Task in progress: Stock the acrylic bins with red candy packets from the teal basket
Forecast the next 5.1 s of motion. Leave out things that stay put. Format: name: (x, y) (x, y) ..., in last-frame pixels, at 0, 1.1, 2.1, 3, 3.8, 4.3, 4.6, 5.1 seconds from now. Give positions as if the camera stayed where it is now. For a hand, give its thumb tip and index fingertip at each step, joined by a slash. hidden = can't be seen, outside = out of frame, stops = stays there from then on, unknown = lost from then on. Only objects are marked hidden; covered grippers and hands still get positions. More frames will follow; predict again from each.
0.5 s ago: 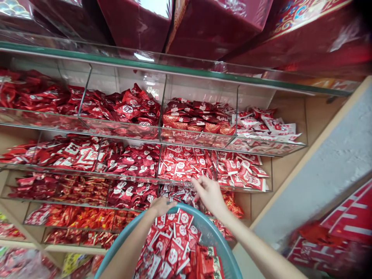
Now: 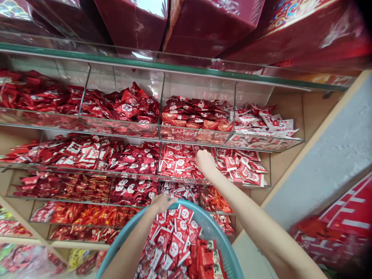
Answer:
right hand: (198, 157)/(198, 157) (196, 157)/(197, 155) (197, 163)/(193, 153) (180, 236)/(167, 218) (170, 219)/(164, 206) (186, 165)/(187, 169) (183, 167)/(186, 173) (186, 164)/(187, 173)

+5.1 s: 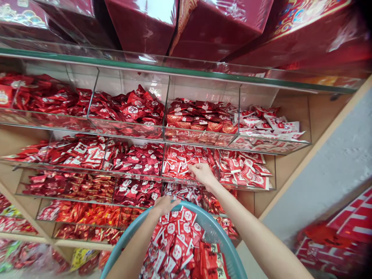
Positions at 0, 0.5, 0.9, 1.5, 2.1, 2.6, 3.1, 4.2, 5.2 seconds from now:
right hand: (190, 165)/(191, 175) (191, 170)/(184, 168) (185, 176)/(186, 173) (184, 177)/(181, 167) (182, 174)/(180, 162) (176, 245)/(172, 223) (170, 247)/(166, 225) (178, 232)/(176, 217) (214, 171)/(210, 167)

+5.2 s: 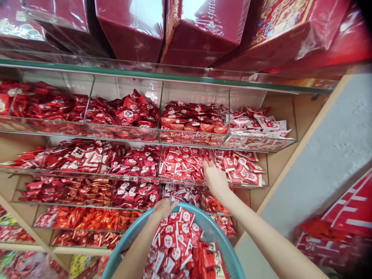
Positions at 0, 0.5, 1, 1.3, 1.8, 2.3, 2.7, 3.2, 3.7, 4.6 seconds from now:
teal plastic basket: (173, 248) (174, 247) (174, 249) (174, 253) (172, 254) (172, 254) (170, 251) (173, 241) (176, 238) (173, 240)
right hand: (209, 170)/(204, 167) (188, 164)/(185, 161) (193, 178)/(190, 168) (193, 176)/(189, 167) (175, 223)/(169, 211) (168, 231)/(167, 224) (180, 214)/(176, 213) (181, 214)/(177, 216) (197, 159)/(196, 156) (200, 161)/(198, 157)

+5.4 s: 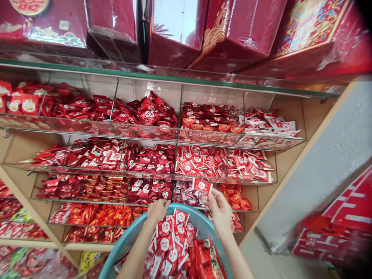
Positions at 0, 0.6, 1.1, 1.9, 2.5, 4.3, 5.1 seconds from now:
teal plastic basket: (167, 248) (163, 259) (162, 260) (169, 246) (168, 248) hidden (169, 246)
red and white candy packet: (202, 187) (186, 207) (187, 224) hidden hidden hidden hidden
right hand: (211, 195)/(210, 189) (193, 210)/(192, 208) (192, 223)/(191, 223) (204, 173)/(204, 174) (202, 160)/(203, 165) (172, 202)/(174, 210) (193, 166)/(195, 169)

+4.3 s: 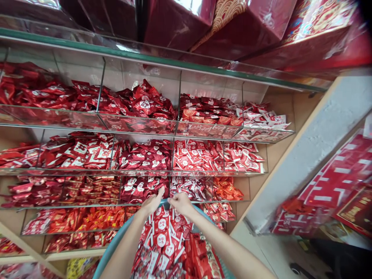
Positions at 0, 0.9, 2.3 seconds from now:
red and white candy packet: hidden (184, 163) (179, 202)
right hand: (169, 199)/(172, 207) (191, 161)/(192, 164) (183, 204)/(183, 190)

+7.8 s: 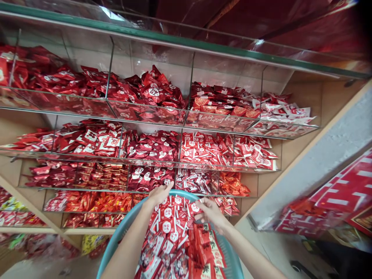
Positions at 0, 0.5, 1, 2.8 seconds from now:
teal plastic basket: (171, 241) (170, 241) (170, 241) (171, 230)
red and white candy packet: (195, 208) (189, 221) (191, 226) hidden
right hand: (196, 201)/(199, 206) (191, 215)/(192, 214) (193, 224)/(195, 222) (203, 168)/(202, 168)

